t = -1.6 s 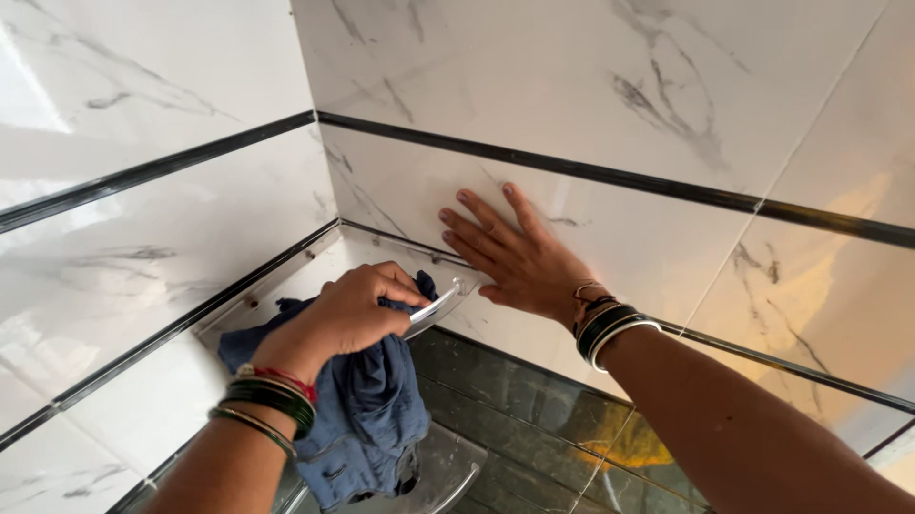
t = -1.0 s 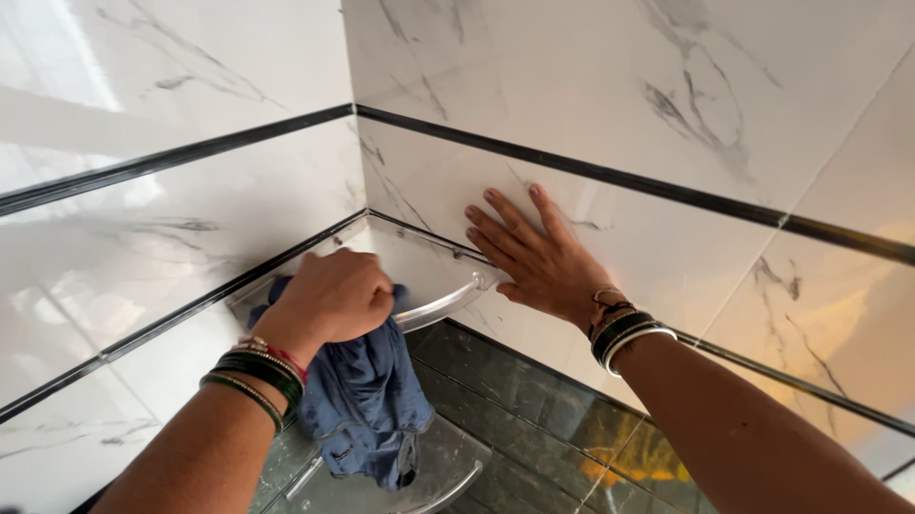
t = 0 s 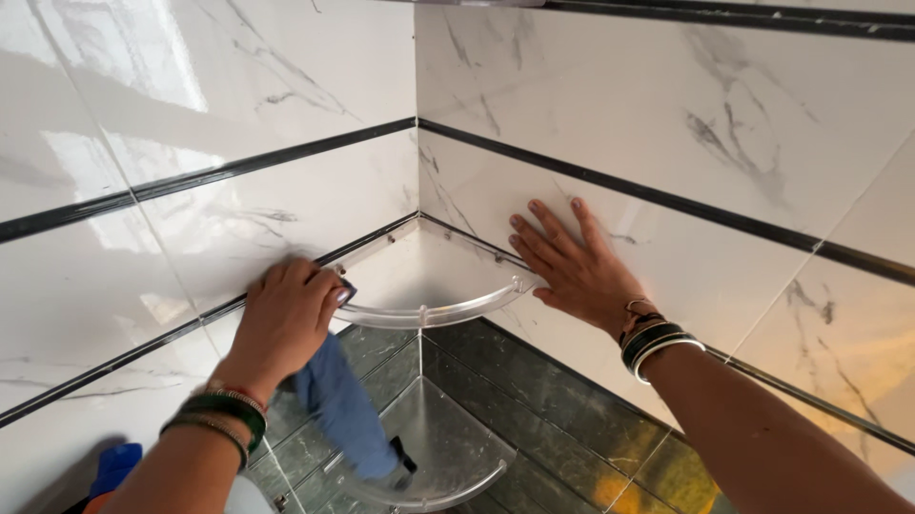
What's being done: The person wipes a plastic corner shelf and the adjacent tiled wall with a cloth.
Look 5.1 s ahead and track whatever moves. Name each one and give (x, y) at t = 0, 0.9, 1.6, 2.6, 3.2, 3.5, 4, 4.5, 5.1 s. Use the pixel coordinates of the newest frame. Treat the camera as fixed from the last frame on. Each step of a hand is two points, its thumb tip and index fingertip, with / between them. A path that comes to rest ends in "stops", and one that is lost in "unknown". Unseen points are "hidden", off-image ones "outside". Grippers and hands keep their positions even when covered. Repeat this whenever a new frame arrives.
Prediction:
blue cloth: (336, 388) (423, 393) (393, 342) (409, 341) (374, 390) (396, 357) (379, 318) (397, 322) (348, 300)
left hand: (344, 306)/(347, 297) (381, 190)/(396, 224) (293, 228)/(289, 267) (378, 268)/(358, 258) (344, 216)/(340, 243) (316, 217)/(353, 232) (275, 218)/(268, 203) (420, 260)/(399, 219) (440, 276)/(440, 246)
right hand: (535, 299)/(512, 238) (437, 305)/(432, 286) (432, 217)/(409, 243) (531, 293)/(563, 282) (426, 325)/(422, 305) (408, 321)/(412, 298) (382, 203)/(388, 221) (452, 261)/(458, 243) (465, 273)/(455, 233)

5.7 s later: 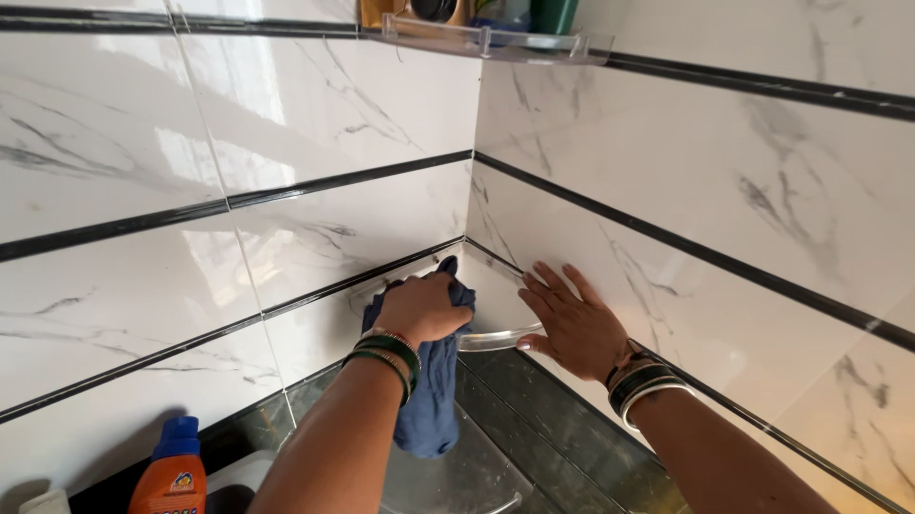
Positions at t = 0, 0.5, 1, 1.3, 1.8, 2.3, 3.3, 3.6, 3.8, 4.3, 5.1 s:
blue cloth: (432, 368) (391, 326) (444, 370) (458, 355) (448, 379) (456, 350) (413, 324) (472, 360) (469, 364) (478, 347) (470, 362)
left hand: (462, 316)/(444, 288) (473, 304)/(460, 276) (473, 316)/(462, 282) (483, 286)/(474, 263) (479, 320)/(457, 316) (481, 292)/(475, 270) (481, 299)/(464, 295) (480, 312)/(450, 310) (484, 307)/(461, 295) (492, 288)/(471, 269) (455, 293)/(435, 303)

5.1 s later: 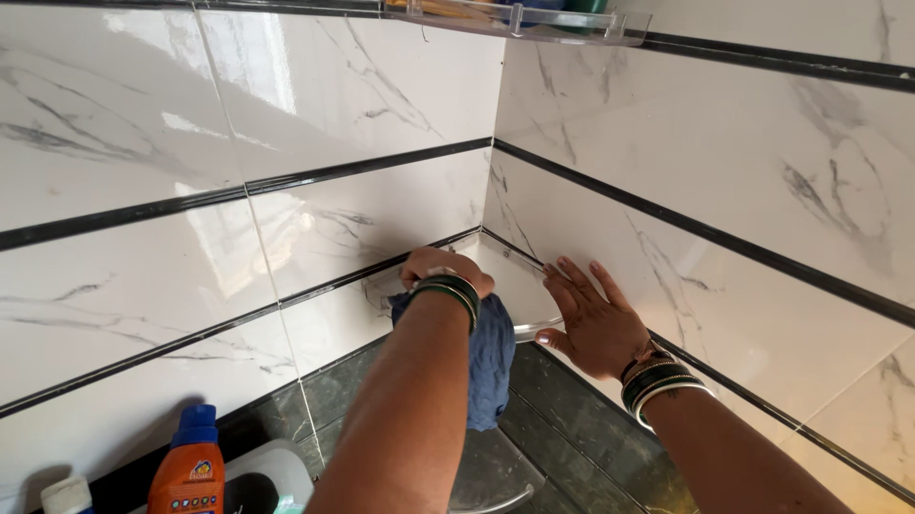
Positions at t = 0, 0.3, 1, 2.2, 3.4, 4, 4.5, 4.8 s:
blue cloth: (486, 354) (467, 379) (397, 396) (403, 407) (439, 370) (414, 319) (437, 365) (420, 318)
left hand: (471, 284)/(451, 293) (452, 298)/(427, 313) (420, 318)/(377, 310) (410, 349)/(397, 292) (469, 309)/(459, 301) (508, 317)/(534, 309) (464, 295)/(488, 284) (514, 311)/(538, 306)

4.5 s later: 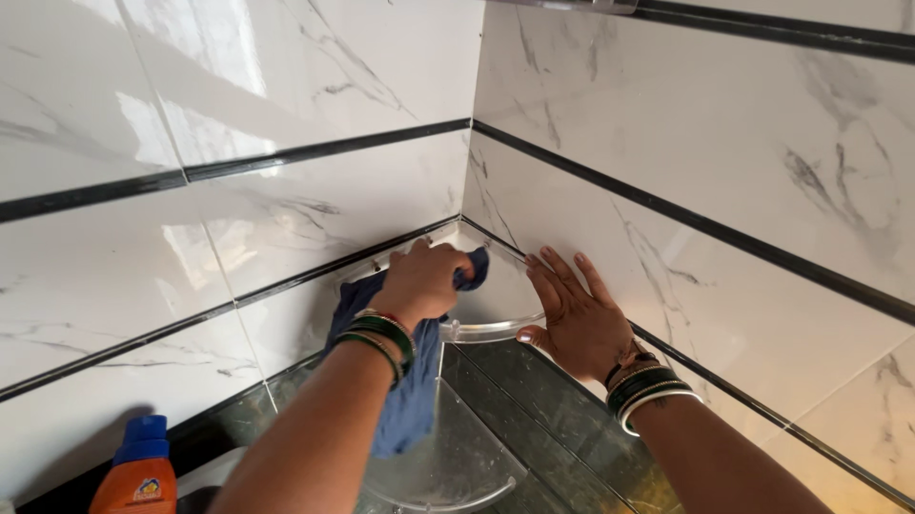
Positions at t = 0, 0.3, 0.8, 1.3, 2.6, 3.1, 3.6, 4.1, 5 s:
blue cloth: (415, 368) (395, 320) (420, 362) (397, 320) (443, 366) (410, 320) (441, 374) stops
left hand: (443, 293)/(468, 281) (496, 311)/(521, 305) (437, 288)/(445, 269) (497, 306)/(524, 294) (470, 291)/(478, 265) (506, 304)/(546, 310) (471, 313)/(510, 322) (462, 298)/(485, 293) (454, 298)/(475, 285)
right hand: (518, 335)/(533, 264) (520, 336)/(533, 268) (519, 336)/(538, 268) (523, 334)/(538, 268) (522, 336)/(538, 267) (572, 325)/(563, 266) (560, 336)/(550, 274) (567, 343)/(554, 282) (504, 346)/(507, 342)

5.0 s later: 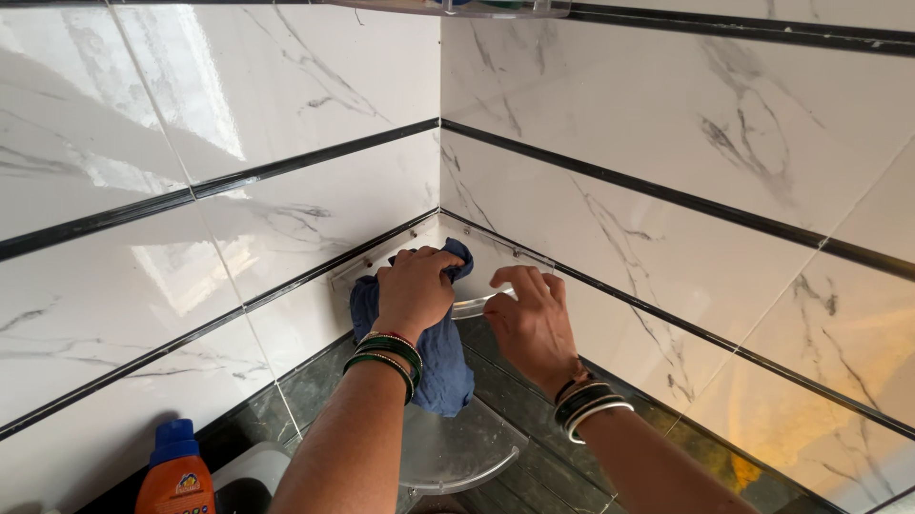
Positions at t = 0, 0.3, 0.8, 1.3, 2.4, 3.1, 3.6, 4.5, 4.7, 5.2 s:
blue cloth: (436, 350) (435, 344) (436, 349) (435, 353) (439, 335) (397, 299) (455, 333) (452, 335) (451, 326) (446, 335)
left hand: (439, 279)/(458, 266) (440, 280)/(458, 267) (440, 281)/(458, 267) (440, 281)/(457, 266) (477, 288)/(497, 287) (478, 282)/(508, 271) (459, 262)/(461, 252) (442, 272)/(425, 264) (458, 264)/(452, 259) (416, 288)/(405, 284)
right hand: (488, 314)/(490, 310) (531, 330)/(556, 338) (553, 309)/(539, 261) (525, 313)/(526, 255) (525, 303)/(521, 248) (523, 301)/(520, 245) (526, 298)/(519, 243) (522, 299)/(517, 244) (521, 299)/(513, 241) (520, 304)/(516, 250)

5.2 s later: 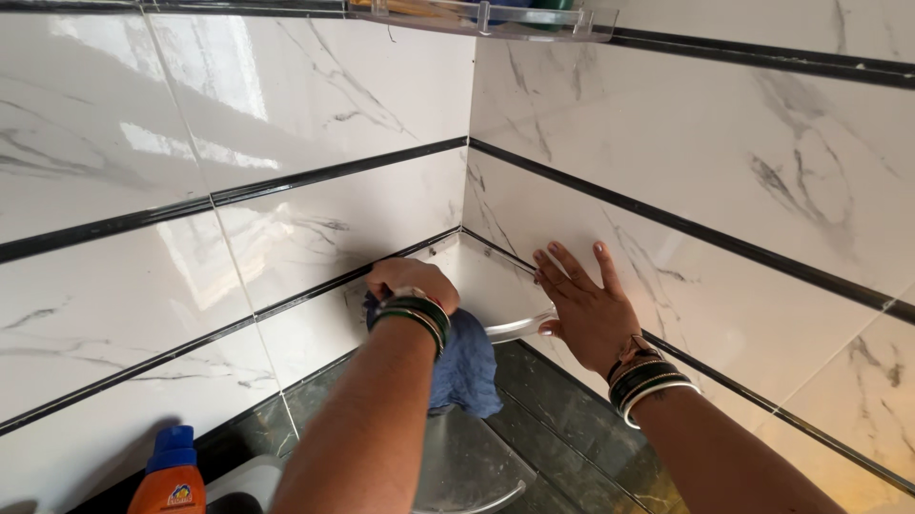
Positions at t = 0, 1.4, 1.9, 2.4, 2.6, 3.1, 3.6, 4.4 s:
blue cloth: (460, 357) (447, 368) (440, 377) (444, 352) (447, 345) (437, 363) (452, 343) (459, 360)
left hand: (433, 306)/(421, 300) (427, 310)/(414, 300) (449, 316)/(436, 305) (459, 279)/(453, 274) (466, 272)/(463, 262) (463, 307)/(488, 298) (471, 271)/(468, 261) (469, 290)/(455, 283)

